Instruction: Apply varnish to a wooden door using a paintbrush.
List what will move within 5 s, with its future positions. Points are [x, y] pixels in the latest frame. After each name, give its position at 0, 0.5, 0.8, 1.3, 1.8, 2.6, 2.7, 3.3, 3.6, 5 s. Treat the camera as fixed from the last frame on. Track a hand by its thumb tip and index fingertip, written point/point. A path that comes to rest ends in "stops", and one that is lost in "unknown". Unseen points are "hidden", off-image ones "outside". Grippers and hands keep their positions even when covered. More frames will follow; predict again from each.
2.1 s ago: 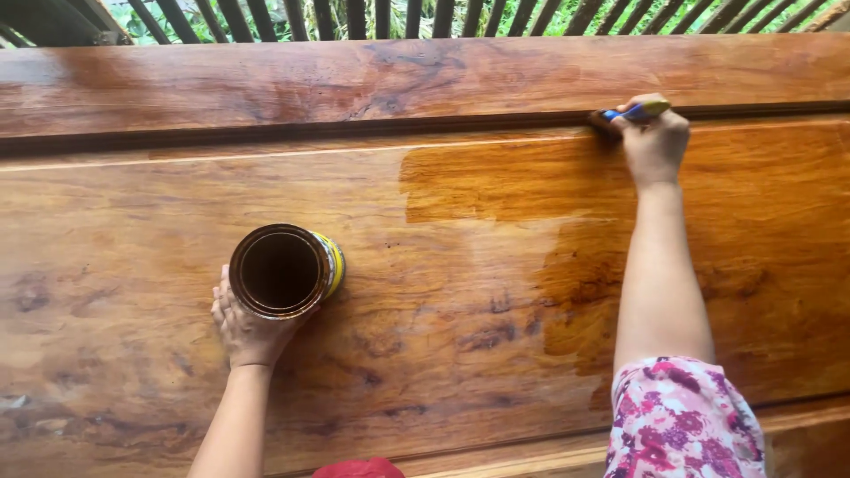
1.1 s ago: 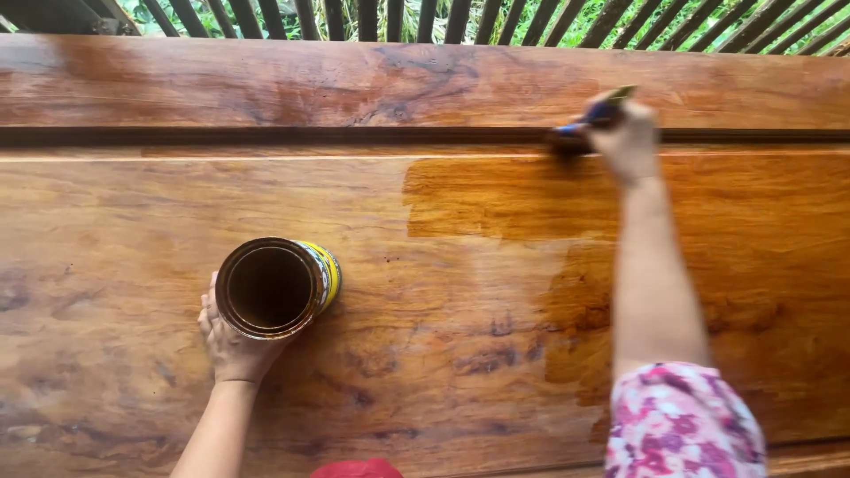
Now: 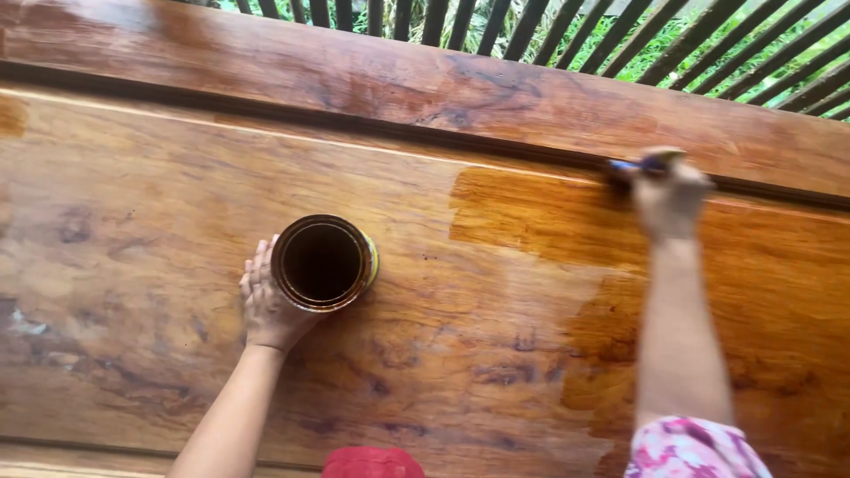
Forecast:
blue and yellow paintbrush: [637, 167] [345, 114] [559, 162] [536, 262] [402, 395] outside outside outside [632, 427] [587, 345]
open varnish can with yellow label: [324, 263] [324, 263] [324, 263] [387, 295] [412, 364] [442, 415] [451, 416] [464, 419] [445, 410] [385, 379]
left hand: [332, 293]/[277, 240] [331, 299]/[277, 249] [330, 322]/[270, 262] [386, 345]/[329, 281] [429, 402]/[389, 348] [451, 451]/[410, 402] [452, 450]/[416, 400] [457, 455]/[428, 402] [456, 443]/[418, 398] [414, 414]/[392, 369]
right hand: [641, 162]/[647, 160] [342, 114]/[351, 95] [558, 153]/[567, 151] [549, 250]/[558, 246] [412, 389]/[420, 380] outside outside outside [658, 437]/[648, 434] [594, 344]/[594, 347]

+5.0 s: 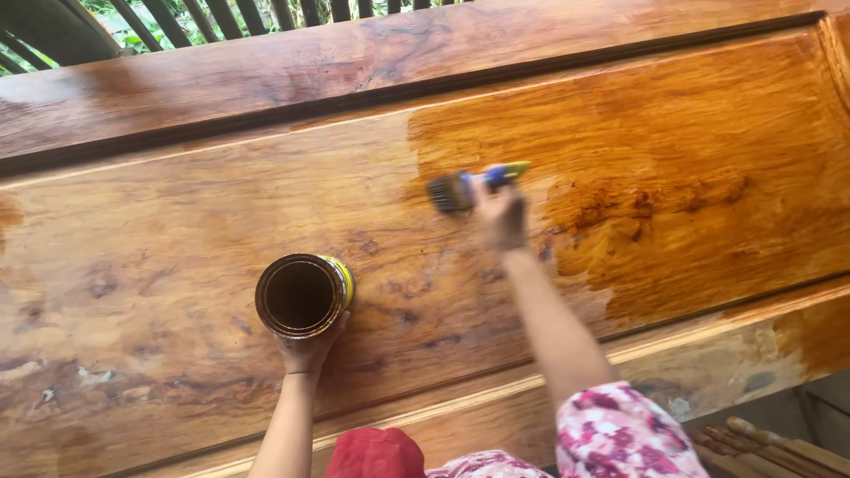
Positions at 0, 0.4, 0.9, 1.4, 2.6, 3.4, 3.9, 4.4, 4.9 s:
blue and yellow paintbrush: [475, 183] [585, 179] [500, 219] [467, 259] [494, 258] [473, 262] [613, 246] [541, 266] [522, 257]
open varnish can with yellow label: [304, 295] [303, 293] [308, 294] [315, 289] [319, 286] [330, 282] [333, 280] [342, 277] [364, 299]
left hand: [348, 314]/[305, 283] [348, 313]/[301, 281] [353, 313]/[309, 283] [360, 311]/[317, 279] [363, 308]/[323, 279] [373, 304]/[334, 276] [375, 305]/[335, 274] [381, 304]/[336, 269] [403, 325]/[358, 288]
right hand: [480, 179]/[483, 182] [580, 179]/[585, 178] [504, 215]/[507, 216] [465, 252]/[465, 262] [498, 255]/[498, 256] [471, 258]/[475, 255] [606, 244]/[610, 247] [547, 261]/[544, 264] [523, 257]/[525, 255]

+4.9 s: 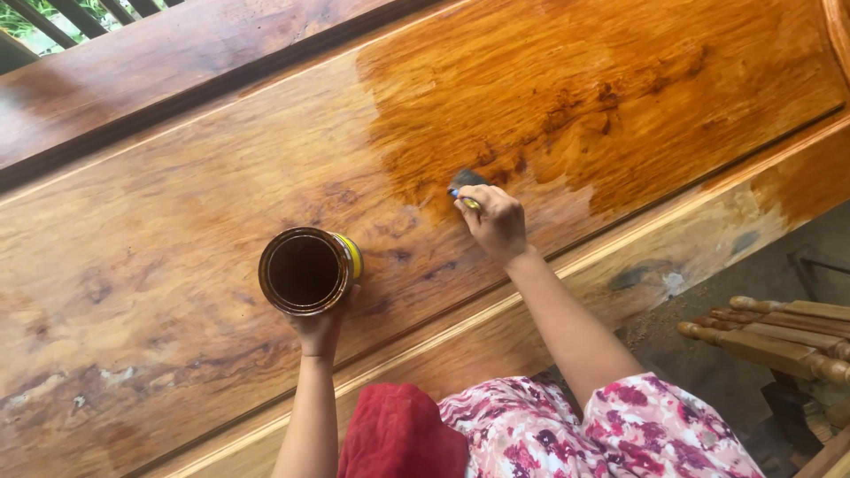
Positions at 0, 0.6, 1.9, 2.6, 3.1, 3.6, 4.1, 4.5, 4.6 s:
blue and yellow paintbrush: [464, 193] [505, 154] [469, 222] [401, 287] [400, 295] [415, 308] [533, 217] [514, 227] [534, 213]
open varnish can with yellow label: [309, 270] [304, 310] [356, 282] [386, 278] [391, 273] [394, 269] [360, 272] [322, 294] [317, 300]
left hand: [356, 287]/[300, 260] [351, 323]/[301, 290] [383, 298]/[317, 276] [413, 303]/[348, 267] [408, 298]/[353, 263] [409, 291]/[361, 257] [395, 286]/[325, 266] [367, 305]/[293, 286] [365, 315]/[289, 293]
right hand: [464, 192]/[466, 190] [494, 151]/[501, 148] [463, 222]/[469, 212] [400, 292]/[393, 282] [407, 296]/[403, 286] [415, 303]/[417, 299] [547, 212]/[543, 215] [522, 221]/[524, 219] [542, 209]/[545, 208]

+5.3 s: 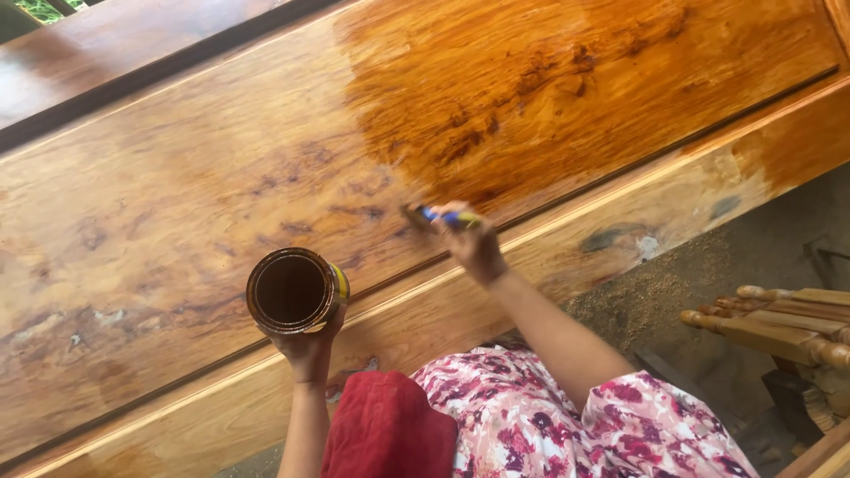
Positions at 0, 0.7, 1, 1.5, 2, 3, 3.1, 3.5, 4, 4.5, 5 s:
blue and yellow paintbrush: [438, 216] [473, 169] [457, 230] [521, 217] [585, 195] [707, 173] [646, 190] [481, 264] [717, 121] [482, 226] [603, 184]
open varnish can with yellow label: [296, 291] [294, 298] [294, 299] [300, 303] [300, 304] [310, 308] [311, 310] [314, 305] [314, 312] [330, 301] [313, 308]
left hand: [344, 303]/[268, 290] [343, 312]/[281, 292] [343, 313]/[273, 290] [349, 317]/[287, 294] [350, 317]/[290, 293] [359, 324]/[298, 298] [359, 325]/[297, 300] [363, 319]/[300, 295] [363, 325]/[309, 300] [377, 316]/[319, 289] [362, 323]/[300, 300]
right hand: [442, 216]/[443, 210] [468, 179]/[472, 175] [462, 229]/[461, 226] [519, 223]/[518, 223] [589, 189]/[589, 194] [707, 163]/[712, 170] [648, 186]/[657, 191] [484, 248]/[496, 256] [723, 110]/[725, 112] [477, 206]/[485, 216] [608, 163]/[610, 174]

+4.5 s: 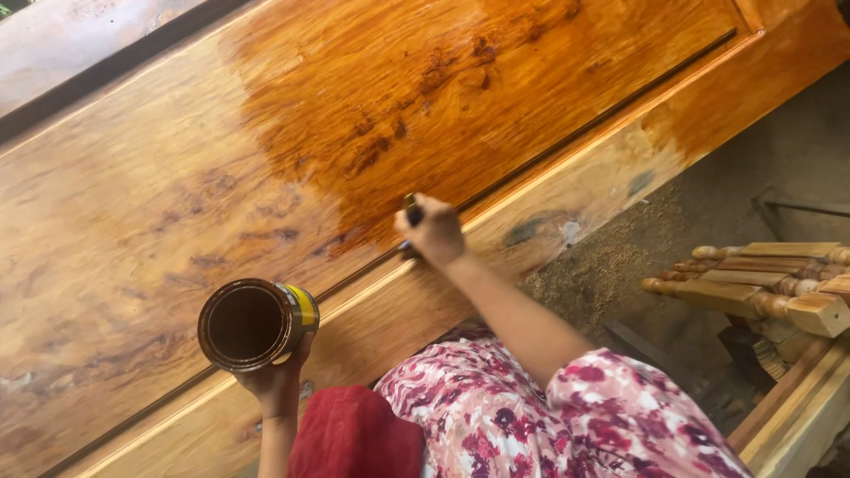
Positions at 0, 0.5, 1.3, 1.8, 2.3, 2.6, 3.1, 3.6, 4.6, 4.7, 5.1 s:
blue and yellow paintbrush: [412, 226] [525, 171] [503, 197] [507, 199] [607, 88] [484, 171] [565, 97] [381, 251] [343, 294] [340, 291] [374, 226]
open varnish can with yellow label: [258, 324] [241, 334] [249, 314] [253, 319] [259, 323] [256, 326] [273, 327] [344, 280] [362, 249] [368, 244] [383, 228]
left hand: [312, 332]/[242, 313] [298, 341]/[224, 327] [305, 320]/[240, 303] [309, 325]/[241, 311] [314, 327]/[249, 312] [311, 329]/[243, 318] [321, 329]/[235, 328] [372, 301]/[287, 283] [392, 274]/[320, 250] [396, 269]/[326, 242] [399, 255]/[331, 224]
right hand: [405, 206]/[414, 216] [527, 149]/[530, 160] [514, 190]/[523, 197] [516, 194]/[524, 202] [596, 77]/[602, 88] [482, 148]/[490, 156] [559, 77]/[568, 84] [367, 251]/[383, 242] [350, 281]/[345, 274] [352, 276]/[349, 271] [375, 242]/[369, 217]

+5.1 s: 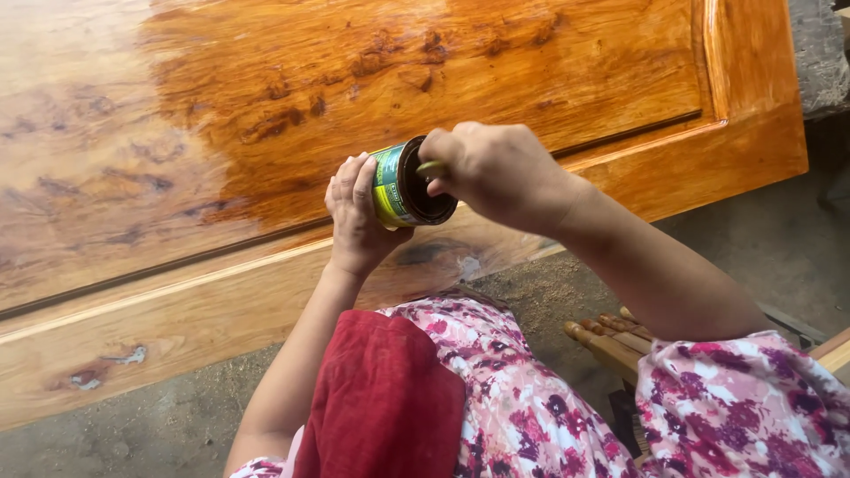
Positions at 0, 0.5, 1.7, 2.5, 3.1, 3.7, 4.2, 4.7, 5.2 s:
blue and yellow paintbrush: [433, 170] [488, 158] [642, 114] [498, 140] [432, 151] [428, 151] [539, 140] [598, 173] [609, 184]
open varnish can with yellow label: [412, 183] [429, 178] [276, 229] [231, 270] [215, 268] [196, 272] [204, 268] [289, 260] [300, 251]
left hand: [413, 217]/[368, 162] [424, 215]/[388, 156] [319, 253]/[227, 225] [280, 286]/[176, 273] [266, 285]/[160, 271] [257, 295]/[146, 289] [265, 288]/[162, 277] [329, 291]/[261, 253] [341, 288]/[274, 239]
right hand: [427, 187]/[433, 159] [478, 175]/[491, 154] [632, 119]/[642, 109] [491, 152]/[497, 142] [429, 151]/[432, 144] [425, 152]/[430, 144] [535, 144]/[540, 135] [593, 171]/[602, 174] [610, 175]/[615, 183]

